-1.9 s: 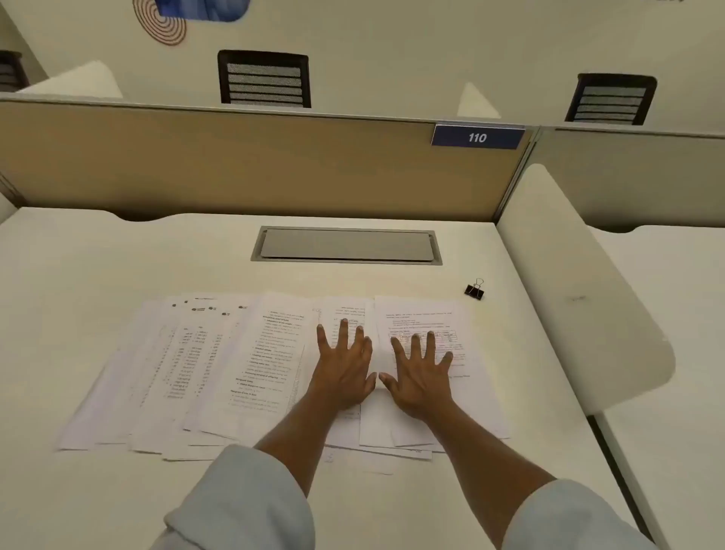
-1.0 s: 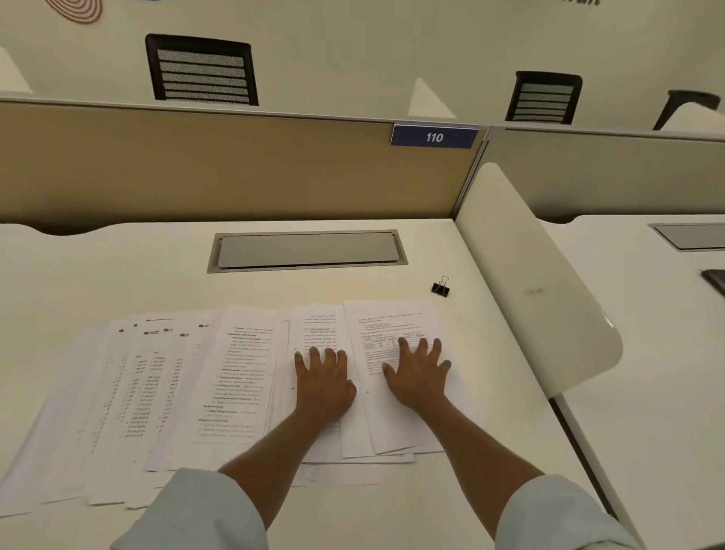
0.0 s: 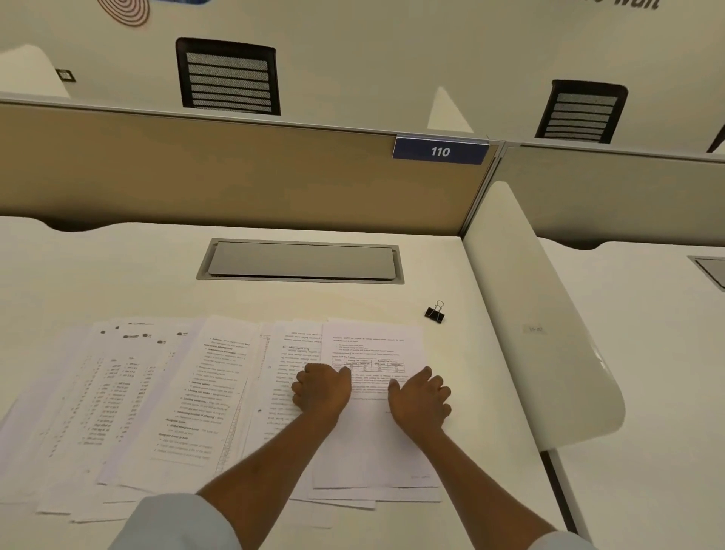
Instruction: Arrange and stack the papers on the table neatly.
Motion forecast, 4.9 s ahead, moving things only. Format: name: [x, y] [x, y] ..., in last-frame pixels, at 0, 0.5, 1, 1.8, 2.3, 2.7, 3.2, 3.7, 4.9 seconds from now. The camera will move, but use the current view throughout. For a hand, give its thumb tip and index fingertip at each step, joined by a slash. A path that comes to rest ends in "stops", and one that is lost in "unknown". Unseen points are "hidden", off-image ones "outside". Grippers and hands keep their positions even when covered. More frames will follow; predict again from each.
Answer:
stack of printed white papers: [374, 397] [369, 402] [371, 400] [345, 402] [325, 410] [330, 409] [322, 407] [317, 408] [336, 332]
left hand: [344, 369]/[316, 376] [343, 368]/[316, 370] [343, 376]/[340, 362] [314, 373]/[302, 364] [285, 375]/[274, 366] [293, 374]/[276, 363] [296, 375]/[264, 371] [286, 375]/[276, 370] [300, 329]/[298, 302]
right hand: [394, 381]/[426, 377] [408, 387]/[416, 387] [403, 389]/[419, 383] [378, 388]/[382, 373] [368, 393]/[369, 386] [368, 394]/[377, 381] [357, 392]/[381, 365] [356, 384]/[367, 370] [383, 328]/[396, 308]

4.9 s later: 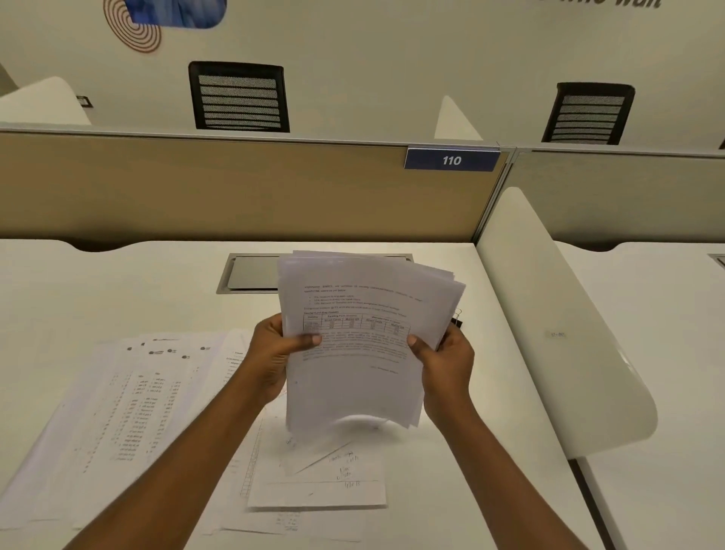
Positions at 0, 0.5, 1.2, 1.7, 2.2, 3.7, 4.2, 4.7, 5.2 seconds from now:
stack of printed white papers: [360, 344] [358, 355] [351, 349] [344, 342] [339, 345] [320, 383] [326, 386] [325, 419] [322, 422]
left hand: [324, 341]/[322, 315] [331, 365]/[325, 340] [325, 364]/[313, 345] [318, 359]/[308, 346] [310, 364]/[300, 353] [281, 386]/[264, 376] [291, 388]/[289, 364] [284, 407]/[283, 392] [285, 399]/[275, 384]
right hand: [406, 338]/[418, 318] [393, 374]/[399, 354] [389, 374]/[393, 358] [385, 364]/[386, 351] [377, 367]/[379, 352] [363, 382]/[366, 380] [366, 386]/[375, 365] [375, 434]/[378, 419] [362, 433]/[371, 420]

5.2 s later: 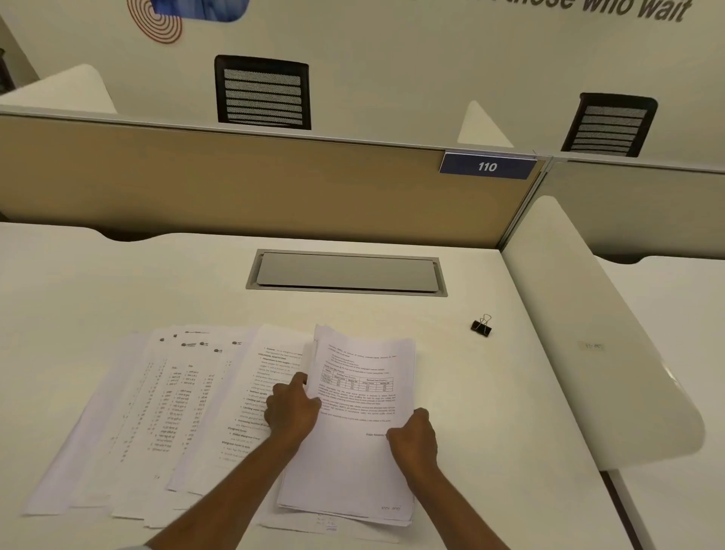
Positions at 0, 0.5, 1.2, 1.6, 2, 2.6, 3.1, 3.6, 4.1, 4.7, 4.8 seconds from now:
stack of printed white papers: [356, 422] [354, 432] [354, 433] [351, 424] [331, 431] [297, 418] [290, 419] [284, 415] [273, 417] [263, 419] [265, 419]
left hand: [319, 398]/[307, 382] [319, 408]/[309, 401] [330, 420]/[329, 389] [327, 417]/[324, 390] [306, 411]/[303, 384] [265, 378]/[257, 371] [259, 381]/[253, 370] [258, 388]/[245, 363] [239, 395]/[227, 385] [237, 391]/[222, 372] [240, 391]/[217, 367]
right hand: [398, 435]/[405, 423] [402, 443]/[403, 433] [392, 445]/[394, 428] [393, 418]/[411, 407] [368, 416]/[371, 394] [337, 406]/[342, 398] [326, 407]/[331, 395] [322, 405]/[338, 387] [313, 403]/[316, 391] [307, 407]/[311, 388] [306, 407]/[310, 386]

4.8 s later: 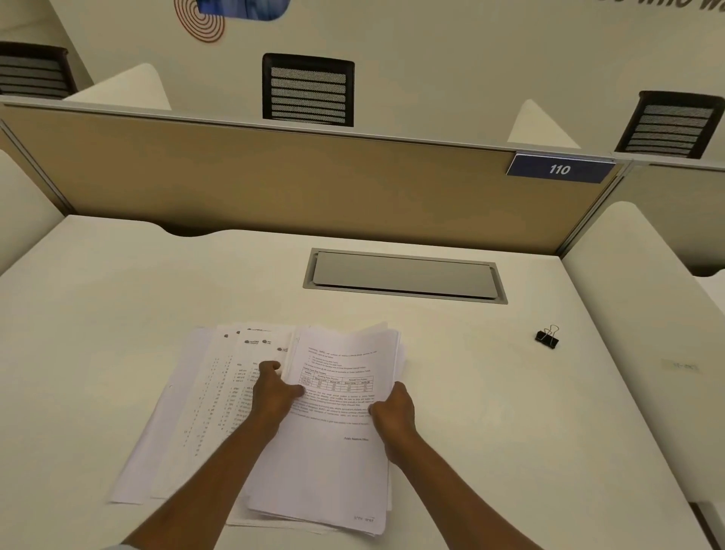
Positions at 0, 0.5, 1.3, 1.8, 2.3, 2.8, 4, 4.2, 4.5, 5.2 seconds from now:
stack of printed white papers: [332, 422] [338, 420] [411, 355] [420, 369] [420, 368] [423, 367] [427, 368] stops
left hand: [306, 391]/[281, 366] [316, 401]/[317, 376] [373, 371]/[370, 328] [394, 370]/[384, 339] [383, 294]/[357, 291] [391, 267]/[346, 278] [405, 348]/[393, 319] [402, 351]/[390, 321] [397, 350]/[389, 321] [403, 358]/[393, 328]
right hand: [375, 413]/[377, 392] [371, 399]/[388, 391] [456, 369]/[464, 355] [455, 381]/[464, 371] [448, 389]/[458, 369] [453, 387]/[457, 365] [463, 382]/[462, 369] [467, 373]/[467, 361] [522, 322]/[494, 327] [529, 324]/[505, 316]

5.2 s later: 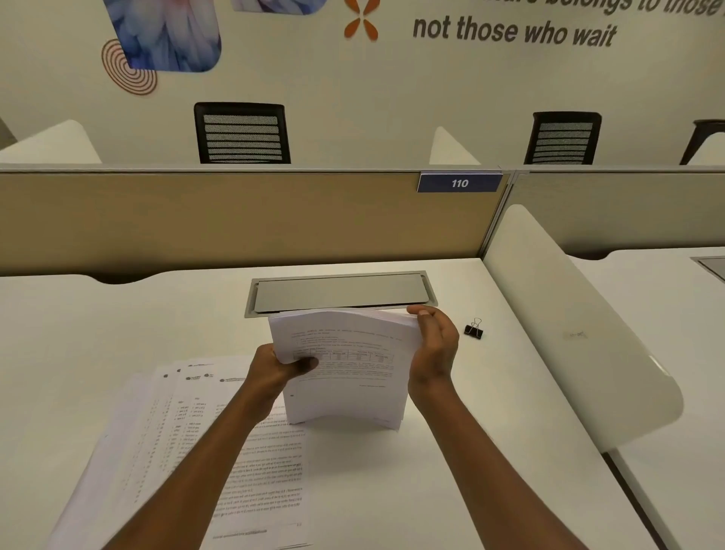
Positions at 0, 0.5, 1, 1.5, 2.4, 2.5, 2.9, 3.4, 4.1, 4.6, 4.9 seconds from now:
stack of printed white papers: [347, 367] [348, 366] [348, 367] [354, 369] [310, 389] [297, 406] [263, 430] [260, 439] [247, 433] [240, 438] [233, 441]
left hand: [322, 362]/[316, 338] [323, 373]/[318, 352] [320, 375]/[314, 360] [324, 379]/[319, 368] [281, 403]/[274, 387] [265, 415]/[260, 398] [218, 422]/[224, 417] [218, 428]/[208, 422] [199, 413]/[197, 416] [199, 416]/[192, 416] [194, 424]/[186, 409]
right hand: [421, 313]/[404, 310] [385, 364]/[397, 340] [385, 364]/[386, 355] [389, 371]/[393, 365] [344, 377]/[349, 362] [330, 390]/[335, 374] [295, 417]/[296, 400] [298, 417]/[302, 412] [283, 412]/[290, 386] [279, 412]/[284, 399] [278, 415]/[276, 398]

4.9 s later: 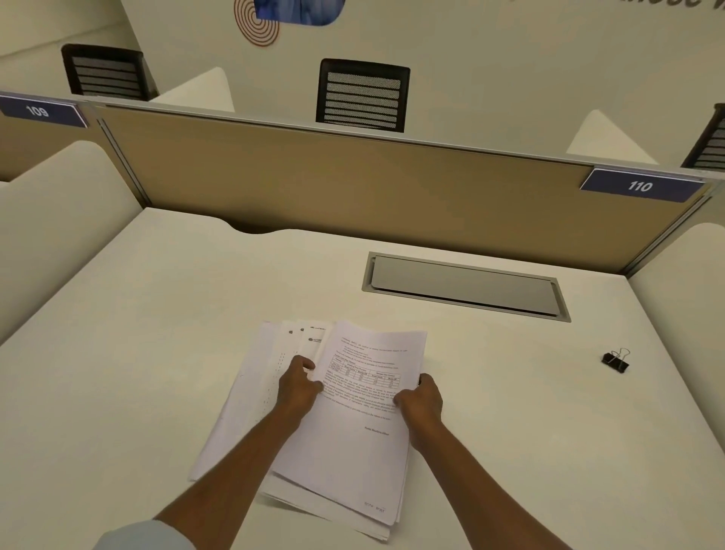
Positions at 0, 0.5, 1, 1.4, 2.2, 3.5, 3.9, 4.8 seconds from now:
stack of printed white papers: [356, 414] [349, 408] [349, 407] [344, 408] [324, 403] [290, 394] stops
left hand: [319, 387]/[313, 370] [307, 378]/[303, 367] [309, 377]/[307, 366] [311, 381]/[299, 364] [285, 377]/[278, 362] [264, 383]/[273, 357] [263, 380]/[261, 360] [273, 383]/[270, 374]
right hand: [403, 402]/[404, 385] [389, 387]/[395, 372] [391, 392]/[396, 378] [390, 393]/[394, 374] [366, 381]/[368, 369] [336, 377]/[334, 361] [333, 380]/[339, 368] [320, 386]/[325, 376]

